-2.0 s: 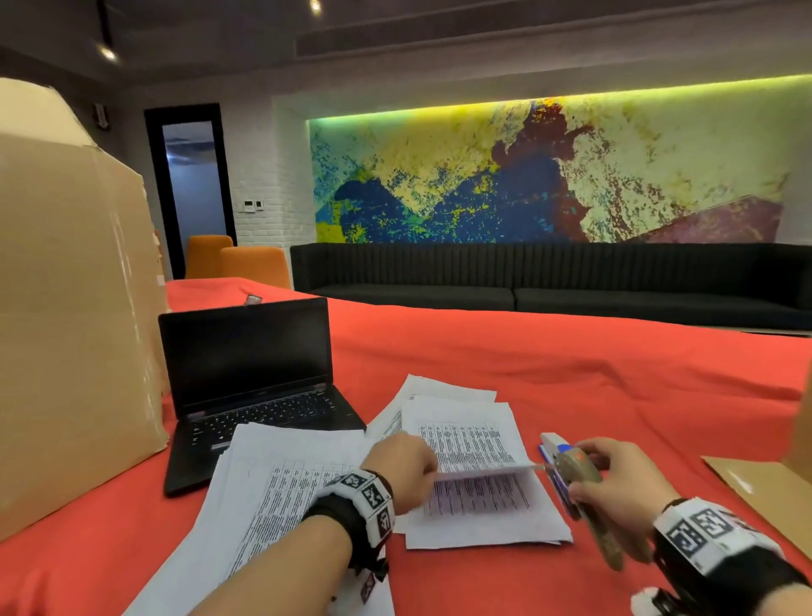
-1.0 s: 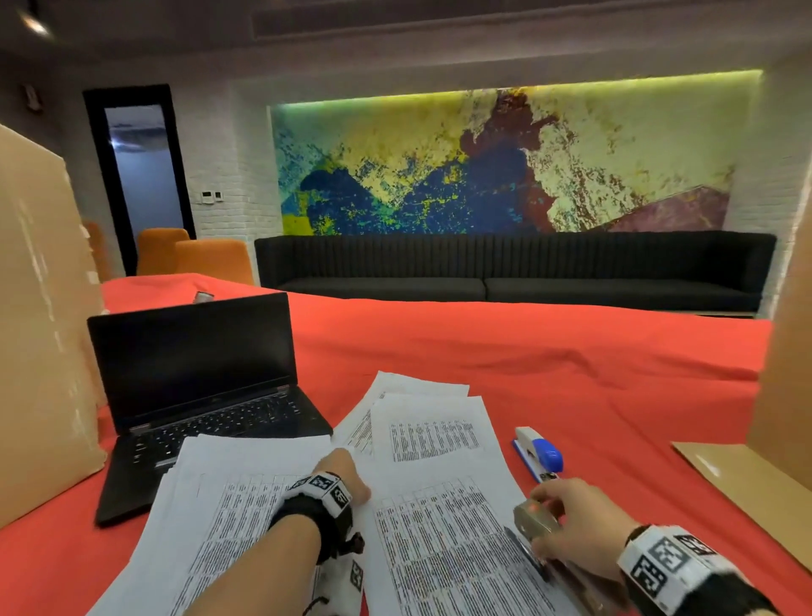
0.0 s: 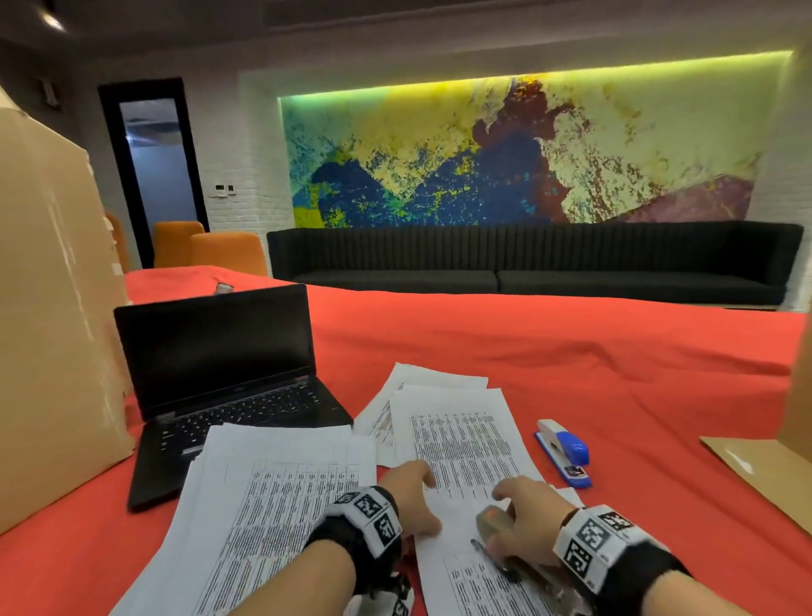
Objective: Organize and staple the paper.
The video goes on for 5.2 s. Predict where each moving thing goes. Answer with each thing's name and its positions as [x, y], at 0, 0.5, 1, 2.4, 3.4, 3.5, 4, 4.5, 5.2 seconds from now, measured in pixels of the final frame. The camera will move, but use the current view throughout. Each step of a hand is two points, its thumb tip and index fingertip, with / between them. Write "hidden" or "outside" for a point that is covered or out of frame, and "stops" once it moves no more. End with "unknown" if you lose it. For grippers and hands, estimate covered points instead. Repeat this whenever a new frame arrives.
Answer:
beige metal stapler: [514, 549] [499, 545] [485, 532] [529, 515] [490, 548] [454, 565] outside [361, 574] [635, 511]
set of printed sheets: [488, 578] [491, 571] [491, 571] [491, 571] [491, 571] [491, 571] [491, 571] [491, 571] [543, 576]
left hand: [441, 526]/[432, 484] [453, 559]/[448, 507] [452, 563]/[439, 504] [465, 581]/[486, 495] [450, 541]/[451, 530] [395, 544]/[398, 543] outside [111, 585]/[117, 597] [462, 532]/[440, 497]
right hand: [485, 531]/[490, 497] [483, 528]/[492, 527] [466, 514]/[478, 514] [503, 490]/[518, 496] [462, 526]/[458, 520] [417, 547]/[407, 537] outside/[266, 612] [327, 555]/[337, 561] [595, 464]/[610, 447]

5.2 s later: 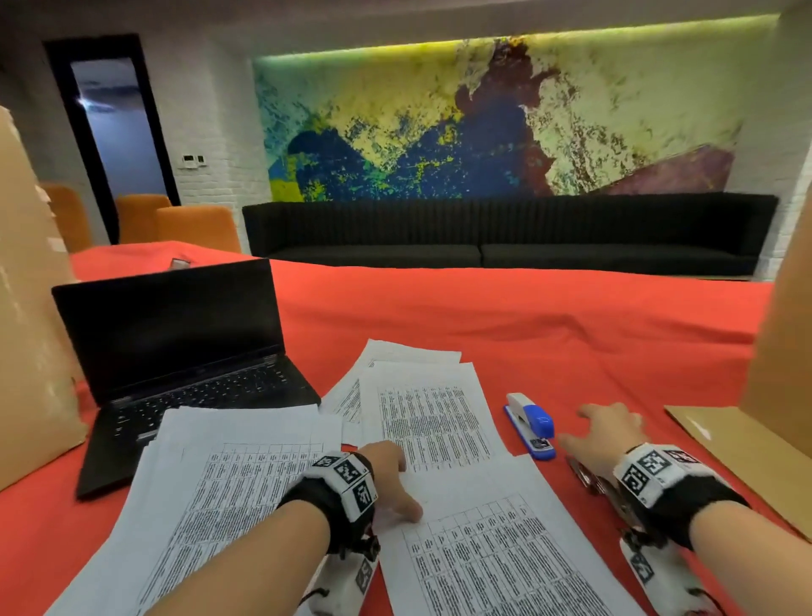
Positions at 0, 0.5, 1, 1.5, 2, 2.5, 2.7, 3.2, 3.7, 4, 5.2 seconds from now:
blue and white stapler: [530, 424] [525, 417] [566, 359] [519, 435] [553, 385] [540, 365] [546, 360] [539, 384] [569, 403] [567, 426] [306, 181]
set of printed sheets: [495, 552] [452, 499] [446, 497] [460, 491] [477, 435] [470, 436] [470, 440] [460, 441] [477, 450] [477, 432] [315, 409]
left hand: [423, 508]/[404, 473] [388, 461]/[384, 449] [362, 440]/[356, 429] [366, 385]/[361, 378] [433, 331]/[385, 314] [416, 311]/[358, 262] [403, 283]/[390, 252] [401, 345]/[357, 314] [391, 346]/[378, 330] [402, 350]/[378, 332] [225, 347]/[225, 325]
right hand: [559, 436]/[575, 418] [517, 410]/[540, 424] [548, 386]/[552, 359] [545, 497]/[496, 449] [556, 451]/[531, 386] [540, 434]/[510, 361] [545, 431]/[515, 349] [550, 454]/[513, 385] [563, 465]/[545, 386] [566, 495]/[538, 404] [273, 164]/[307, 157]

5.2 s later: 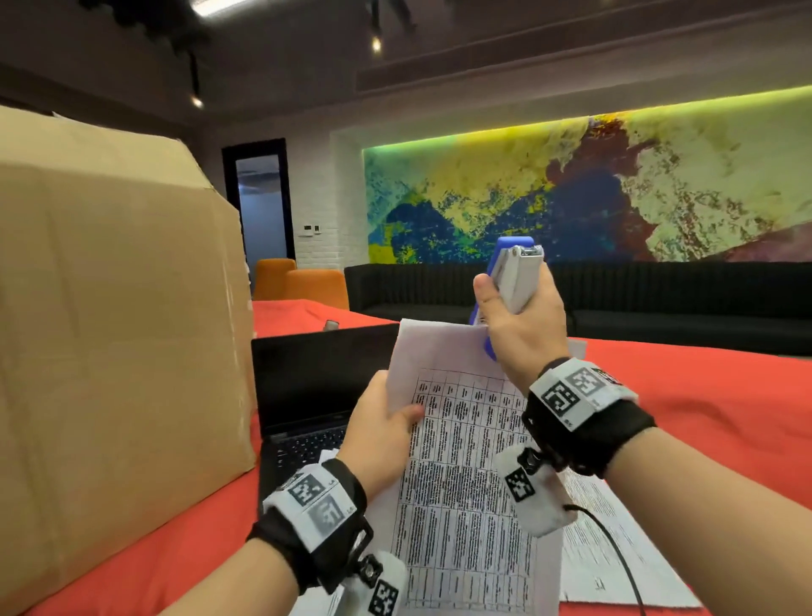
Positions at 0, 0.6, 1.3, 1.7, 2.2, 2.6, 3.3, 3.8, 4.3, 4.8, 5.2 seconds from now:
beige metal stapler: [761, 585] [761, 585] [761, 585] [771, 590] [785, 595] [796, 600] [748, 509] [626, 533] [581, 537] [545, 496] [548, 475]
blue and white stapler: [510, 286] [435, 313] [549, 506] [681, 546] [681, 520] stops
set of printed sheets: [472, 470] [459, 504] [413, 547] [380, 527] stops
set of printed sheets: [615, 546] [615, 546] [615, 546] [615, 546] [615, 546] [611, 499] [642, 580] [612, 581] [573, 549] stops
left hand: [415, 406]/[416, 388] [409, 449]/[413, 426] [405, 481]/[402, 458] [530, 543]/[518, 509] [576, 594]/[583, 531] [559, 544]/[550, 557] [634, 590]/[603, 585] [568, 581]/[553, 549] [543, 568]/[511, 507] [539, 566]/[511, 498] [546, 574]/[510, 508]
right hand: [481, 271]/[500, 263] [415, 292]/[431, 303] [524, 487]/[536, 496] [644, 508]/[671, 528] [685, 493]/[686, 476] [765, 573]/[779, 551] [751, 516]/[740, 493] [623, 531]/[618, 501] [557, 505]/[567, 522] [541, 474]/[544, 486] [549, 462]/[546, 461]

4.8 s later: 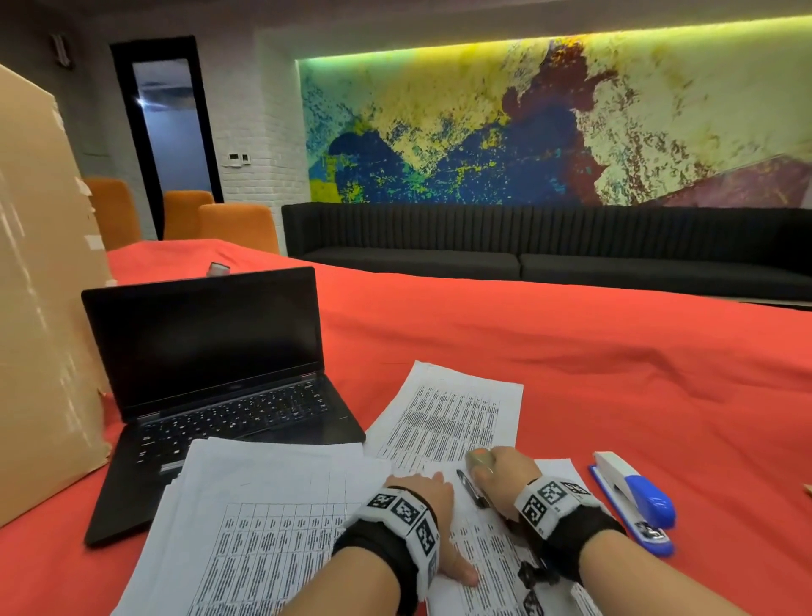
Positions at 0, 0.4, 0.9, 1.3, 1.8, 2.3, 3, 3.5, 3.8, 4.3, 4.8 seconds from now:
beige metal stapler: [485, 480] [490, 455] [561, 510] [525, 457] [519, 544] hidden outside outside outside outside outside
blue and white stapler: [633, 502] [633, 502] [633, 502] [633, 502] [633, 502] [633, 502] [633, 502] [633, 502] [633, 502] [622, 491] [640, 532]
set of printed sheets: [495, 552] [495, 552] [495, 552] [495, 552] [495, 552] [495, 552] [495, 552] [495, 552] [495, 552] [556, 600] outside
left hand: [473, 573]/[444, 481] [480, 584]/[443, 494] [516, 600]/[493, 493] [509, 601]/[499, 491] [490, 522]/[460, 469] outside outside [431, 534]/[412, 534] [455, 511]/[405, 483] [464, 516]/[402, 501] [477, 547]/[433, 498]
right hand: [481, 455]/[484, 467] [491, 439]/[488, 435] [544, 485]/[555, 499] [518, 437]/[517, 456] [485, 472]/[477, 493] outside outside [664, 554]/outside [634, 481]/[648, 466] [619, 510]/[620, 513] [645, 565]/[649, 558]

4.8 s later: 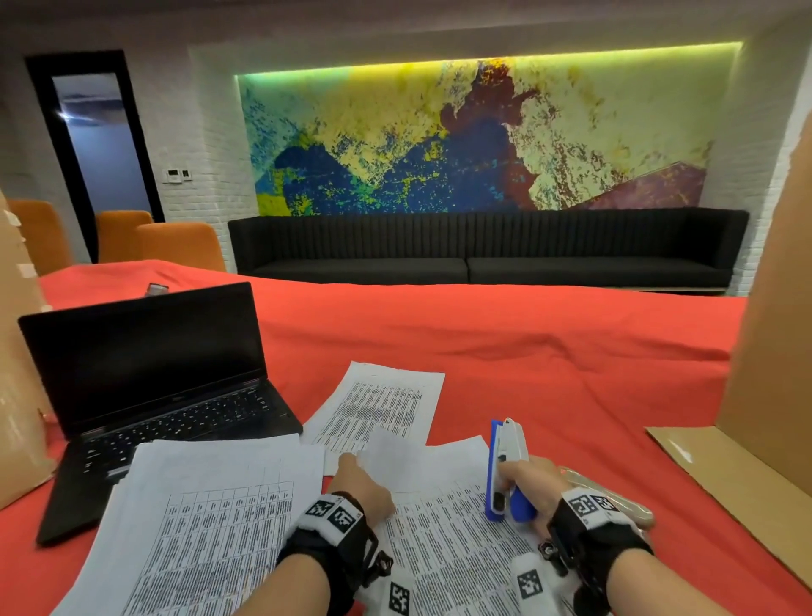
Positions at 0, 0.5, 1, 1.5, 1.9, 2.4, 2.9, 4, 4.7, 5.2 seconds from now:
blue and white stapler: [509, 470] [522, 463] [511, 403] [528, 422] [556, 432] [543, 442] [535, 444] [458, 245] [492, 443] [504, 472]
set of printed sheets: [444, 527] [408, 501] [450, 433] [454, 449] [462, 482] [466, 463] [463, 454] [532, 502] [294, 513] [211, 529]
left hand: [387, 499]/[355, 467] [352, 465]/[344, 444] [408, 336]/[374, 317] [403, 363]/[369, 338] [413, 363]/[379, 346] [411, 352]/[363, 342] [369, 377]/[370, 369] [415, 388]/[419, 380] [235, 416]/[225, 422] [333, 456]/[328, 428]
right hand: [507, 491]/[509, 485] [516, 483]/[505, 466] [497, 430]/[497, 418] [515, 446]/[511, 424] [538, 459]/[534, 425] [534, 466]/[528, 444] [528, 473]/[521, 451] [406, 221]/[440, 233] [461, 418]/[479, 437] [485, 459]/[509, 452]

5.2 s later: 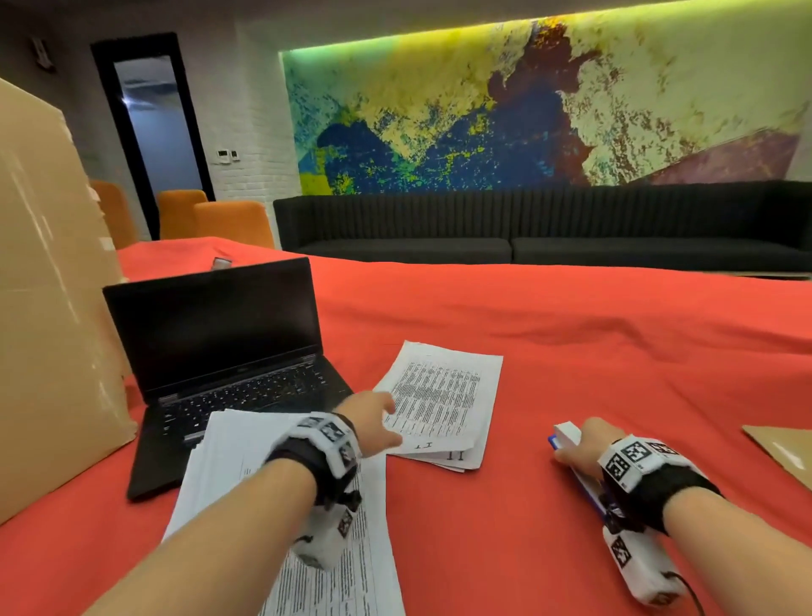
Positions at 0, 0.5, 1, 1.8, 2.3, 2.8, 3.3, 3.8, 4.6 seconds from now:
beige metal stapler: [694, 525] [694, 525] [709, 465] [505, 493] [476, 456] [460, 455] [461, 453] [460, 433] [504, 454]
blue and white stapler: [579, 464] [598, 459] stops
printed sheets marked IT: [438, 400] [451, 388] [524, 523] [495, 540] stops
left hand: [398, 436]/[391, 407] [469, 433]/[453, 438] [605, 555]/[550, 575] [458, 544]/[430, 452] [452, 545]/[428, 446] [450, 539]/[428, 443] [458, 545]/[420, 464] [453, 542]/[429, 450] [458, 555]/[478, 460]
right hand: [557, 449]/[583, 443] [623, 443]/[618, 431] [706, 479]/[720, 482] [498, 487]/[495, 470] [477, 460]/[468, 448] [462, 458]/[462, 449] [461, 461]/[468, 438] [460, 428]/[472, 424] [510, 462]/[515, 445]

